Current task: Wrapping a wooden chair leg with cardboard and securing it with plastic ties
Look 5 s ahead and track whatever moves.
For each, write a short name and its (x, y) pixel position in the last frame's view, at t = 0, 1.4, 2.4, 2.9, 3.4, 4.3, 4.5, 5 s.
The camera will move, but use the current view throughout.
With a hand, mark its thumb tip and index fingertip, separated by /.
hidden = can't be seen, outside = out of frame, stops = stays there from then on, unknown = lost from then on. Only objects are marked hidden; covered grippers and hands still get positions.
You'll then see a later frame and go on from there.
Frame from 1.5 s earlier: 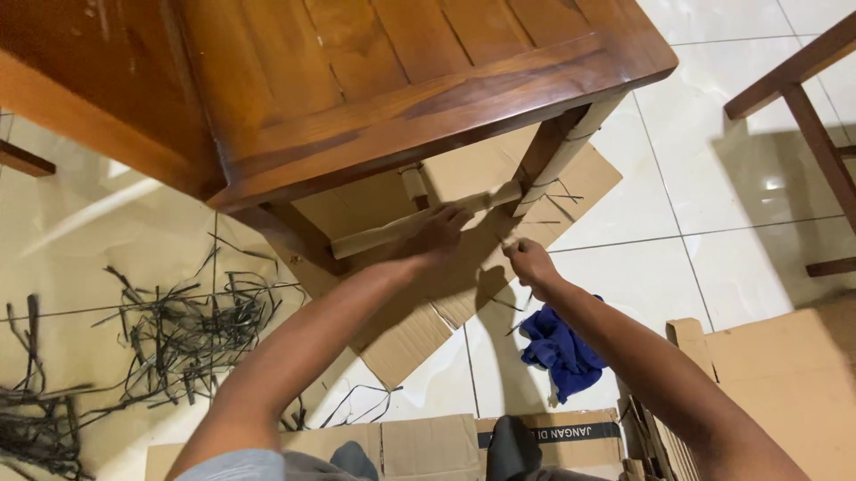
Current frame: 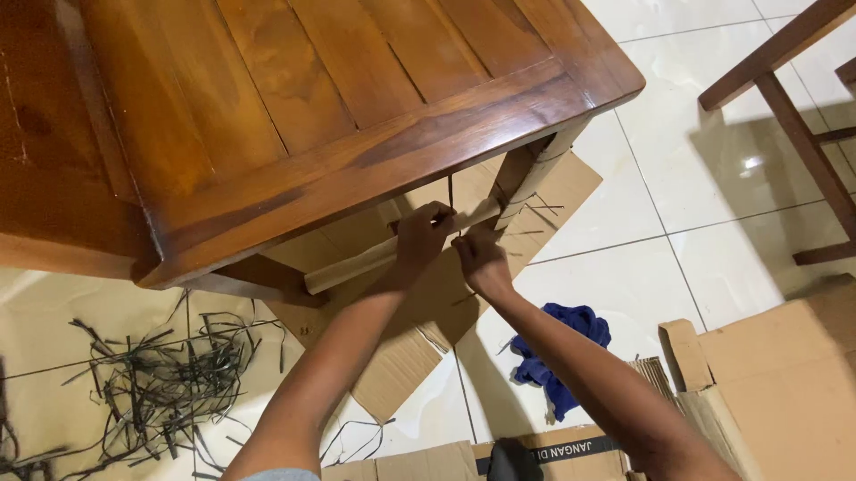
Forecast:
black plastic tie: (452, 214) (464, 238) (463, 235) (465, 228) (469, 227) (468, 224) (465, 223) (458, 229)
right hand: (451, 236)/(458, 246) (486, 247)/(483, 240) (466, 256)/(466, 252) (467, 242)/(468, 241) (472, 230)/(484, 227) (472, 227)/(468, 234) (470, 226)/(470, 232) (467, 240)/(467, 246)

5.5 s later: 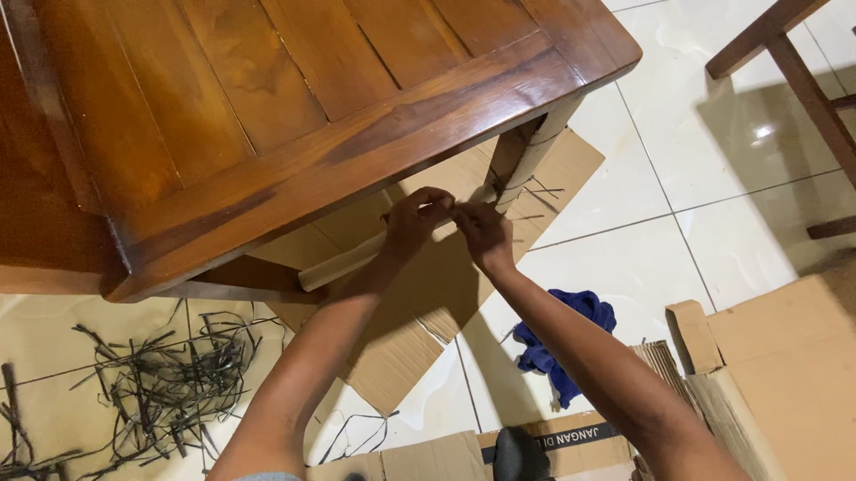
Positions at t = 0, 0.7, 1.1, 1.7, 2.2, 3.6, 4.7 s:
black plastic tie: (455, 207) (463, 205) (457, 204) (457, 203) (464, 206) (462, 216) (445, 249)
blue cloth: (563, 342) (563, 342) (563, 342) (563, 342) (563, 342) (563, 342) (564, 368)
left hand: (451, 206)/(451, 201) (454, 215)/(454, 209) (452, 214)/(453, 211) (453, 214)/(455, 213) (455, 217)/(457, 213) (438, 216)/(446, 201) (288, 327)/(284, 318)
right hand: (455, 214)/(456, 210) (461, 213)/(463, 215) (461, 214)/(461, 211) (458, 219)/(458, 215) (463, 219)/(461, 212) (478, 251)/(478, 249) (562, 357)/(565, 312)

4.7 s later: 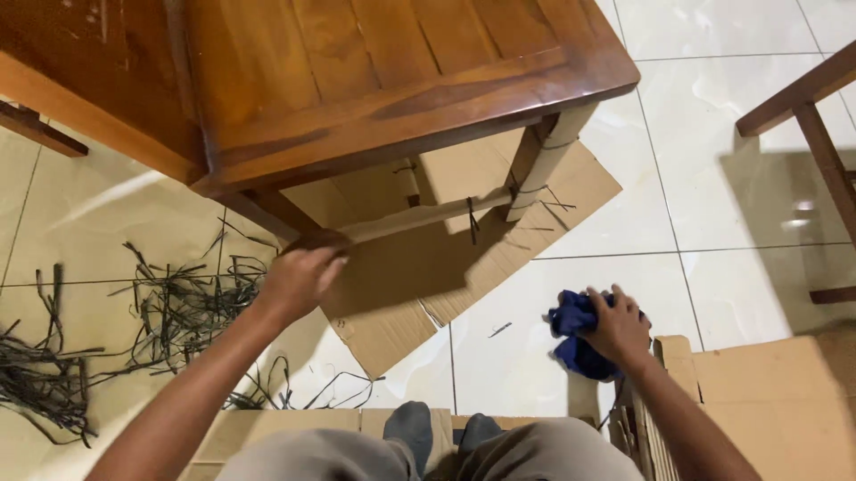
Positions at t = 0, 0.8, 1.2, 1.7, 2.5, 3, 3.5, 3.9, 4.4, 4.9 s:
blue cloth: (584, 334) (600, 314) stops
left hand: (340, 264)/(335, 258) (275, 223)/(278, 201) (250, 229)/(262, 205) (275, 261)/(280, 236) (372, 234)/(345, 219) (375, 243)/(353, 232) (391, 251)/(360, 237) (383, 293)/(363, 278) (313, 306)/(300, 292) (375, 313)/(379, 301)
right hand: (583, 330)/(586, 288) (538, 156)/(565, 138) (536, 152)/(563, 135) (557, 147)/(582, 133) (531, 44)/(546, 22) (527, 73)/(538, 49) (499, 163)/(502, 144) (480, 237)/(467, 227) (478, 251)/(470, 242) (460, 256)/(461, 252)

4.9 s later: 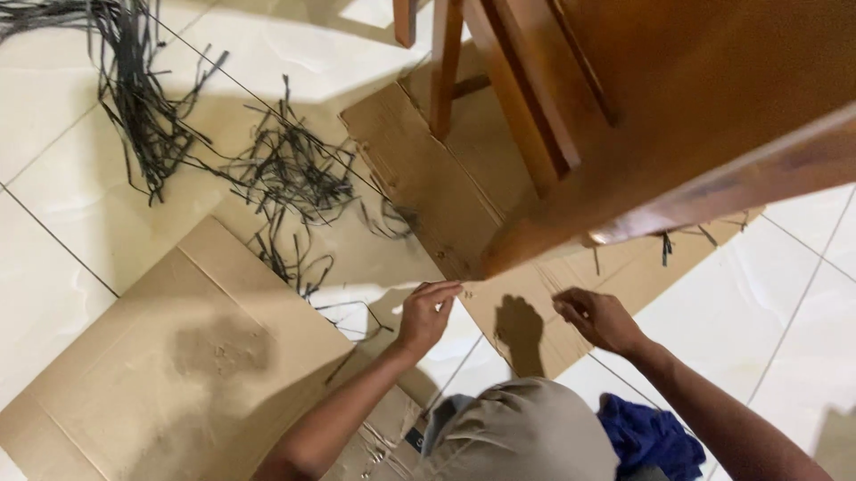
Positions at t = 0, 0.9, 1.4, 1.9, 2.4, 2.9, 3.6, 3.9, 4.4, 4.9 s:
black plastic tie: (448, 286) (501, 305) (582, 322) (614, 288) (632, 276) (619, 263) (612, 258) (628, 226) (631, 223) (653, 240)
left hand: (451, 295)/(463, 288) (458, 312)/(460, 293) (428, 344)/(429, 329) (599, 298)/(598, 290) (621, 244)/(619, 236) (608, 234)/(597, 220) (629, 235)/(619, 235) (640, 232)/(636, 227) (635, 230)/(624, 226) (669, 247)/(661, 255)
right hand: (559, 308)/(558, 304) (546, 333)/(535, 328) (621, 322)/(615, 328) (635, 290)/(634, 303) (645, 284)/(642, 293) (631, 261)/(619, 259) (624, 264)/(617, 256) (632, 270)/(617, 265) (666, 250)/(661, 252) (650, 227)/(646, 227)

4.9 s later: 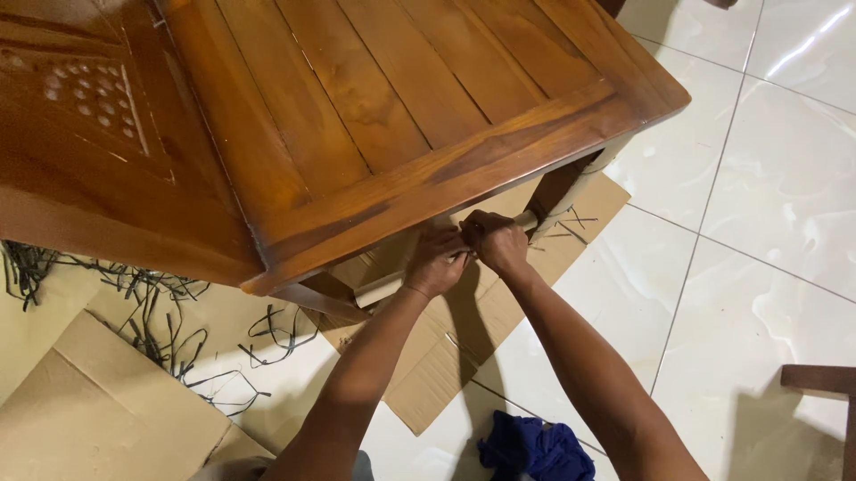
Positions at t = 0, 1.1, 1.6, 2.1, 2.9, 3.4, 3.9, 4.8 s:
left hand: (470, 246)/(466, 254) (464, 242)/(457, 238) (469, 239)/(461, 243) (467, 244)/(469, 240) (461, 240)/(466, 239) (461, 240)/(463, 238) (460, 235)/(459, 228) (446, 224)/(443, 227)
right hand: (467, 228)/(468, 228) (460, 265)/(459, 255) (472, 269)/(473, 277) (470, 262)/(469, 262) (473, 247)/(476, 244) (475, 246)/(479, 243) (470, 243)/(470, 246) (475, 253)/(477, 258)

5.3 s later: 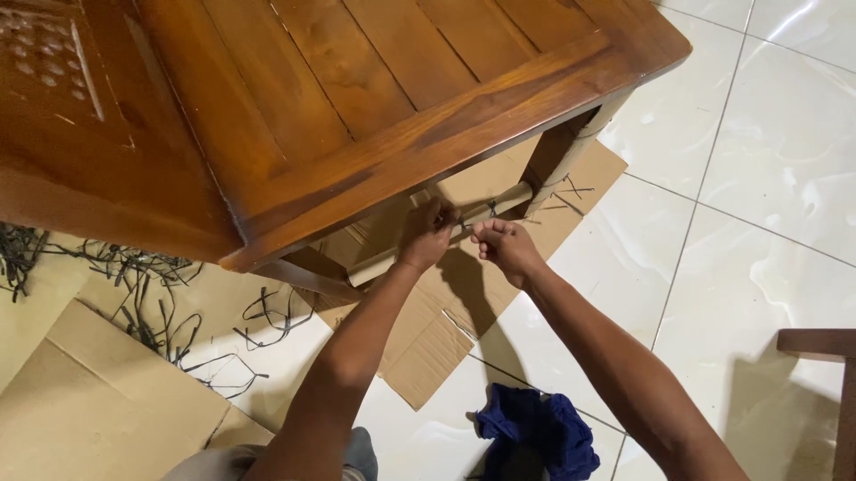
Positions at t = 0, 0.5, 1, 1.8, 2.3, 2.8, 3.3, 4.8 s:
black plastic tie: (464, 227) (456, 224) (457, 220) (458, 216) (460, 216) (460, 215) (458, 219) (443, 256)
left hand: (458, 215)/(447, 217) (442, 219)/(445, 214) (458, 222)/(461, 217) (458, 223)/(457, 218) (457, 220)/(458, 217) (458, 222)/(458, 217) (457, 221)/(456, 218) (355, 322)/(364, 318)
right hand: (478, 232)/(476, 230) (462, 226)/(462, 225) (467, 223)/(463, 224) (466, 224)/(465, 220) (468, 223)/(464, 225) (464, 225)/(465, 223) (461, 225)/(462, 227) (480, 331)/(481, 331)

